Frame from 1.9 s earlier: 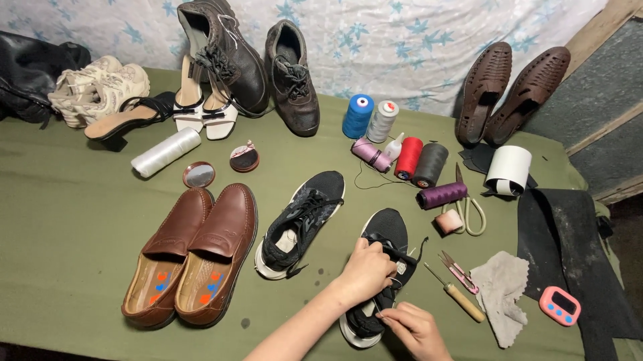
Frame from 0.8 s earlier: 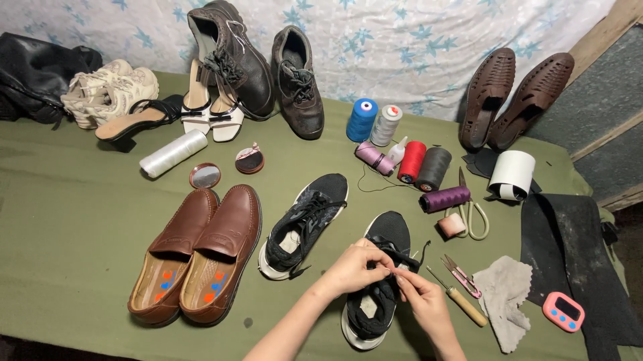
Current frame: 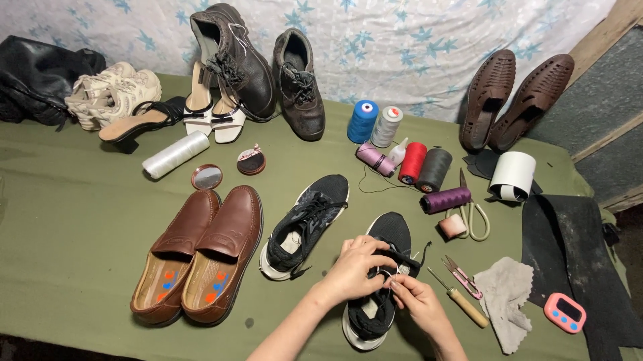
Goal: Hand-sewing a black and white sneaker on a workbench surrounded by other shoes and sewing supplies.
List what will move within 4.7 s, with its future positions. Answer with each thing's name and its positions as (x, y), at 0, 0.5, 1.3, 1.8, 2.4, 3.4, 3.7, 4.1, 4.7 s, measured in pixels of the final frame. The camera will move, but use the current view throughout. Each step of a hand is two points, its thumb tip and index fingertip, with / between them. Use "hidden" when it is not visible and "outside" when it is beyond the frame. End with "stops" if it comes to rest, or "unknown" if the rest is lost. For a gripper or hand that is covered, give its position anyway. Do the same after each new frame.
length of white thread: (387, 277) (392, 267) (397, 263) (403, 267) (386, 278) (386, 279) (386, 276) (384, 276) (381, 279)
left hand: (381, 277)/(394, 268) (385, 269)/(383, 270) (386, 264)/(385, 266) (391, 273)/(392, 272) (333, 291)/(331, 294) (313, 270)/(312, 278) (307, 269)/(311, 263) (308, 270)/(313, 266) (323, 291)/(317, 294)
right hand: (394, 284)/(386, 289) (400, 280)/(388, 278) (404, 279)/(391, 275) (405, 279)/(400, 278) (417, 277)/(408, 277) (434, 274)/(425, 280) (444, 273)/(435, 276) (453, 272)/(443, 275) (421, 284)/(422, 270)

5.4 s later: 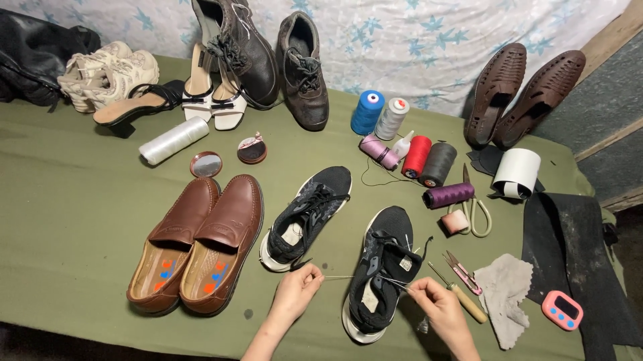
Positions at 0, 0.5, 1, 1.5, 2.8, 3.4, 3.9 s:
black and white sneaker: (379, 274) (379, 274) (379, 274) (379, 274) (414, 286) (405, 285) (433, 289)
length of white thread: (380, 278) (382, 278) (341, 277) (342, 273) (359, 270) (347, 262) hidden
left hand: (321, 278)/(316, 285) (321, 278)/(314, 285) (321, 278)/(316, 285) (319, 277)/(315, 283) (323, 276)/(323, 282) (305, 263)/(308, 268) (315, 209)/(314, 216)
right hand: (412, 290)/(411, 296) (438, 288)/(434, 274) (389, 280)/(386, 268) (392, 272)/(398, 282) (439, 258)/(436, 264) (439, 257)/(434, 263) (461, 267)/(455, 273)

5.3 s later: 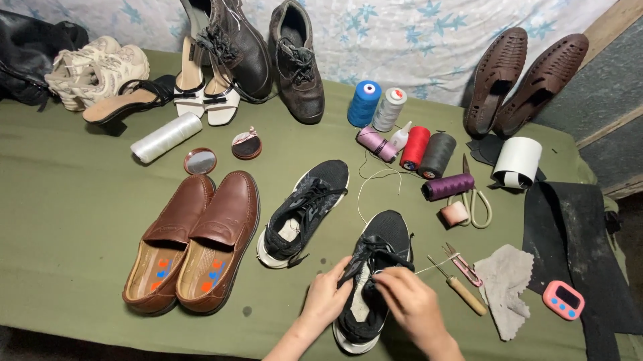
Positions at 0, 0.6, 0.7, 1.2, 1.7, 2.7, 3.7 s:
wooden-handled awl: (459, 288) (459, 288) (459, 288) (454, 283) (445, 302) hidden (446, 276)
left hand: (348, 281)/(353, 257) (348, 285)/(352, 257) (348, 283)/(353, 257) (349, 281)/(353, 256) (356, 293)/(349, 286) (338, 288)/(342, 274) (358, 307)/(356, 284)
right hand: (378, 286)/(376, 277) (406, 288)/(417, 302) (417, 307)/(426, 318) (452, 286)/(465, 271) (454, 315)/(445, 299) (388, 295)/(389, 285) (448, 287)/(453, 269)

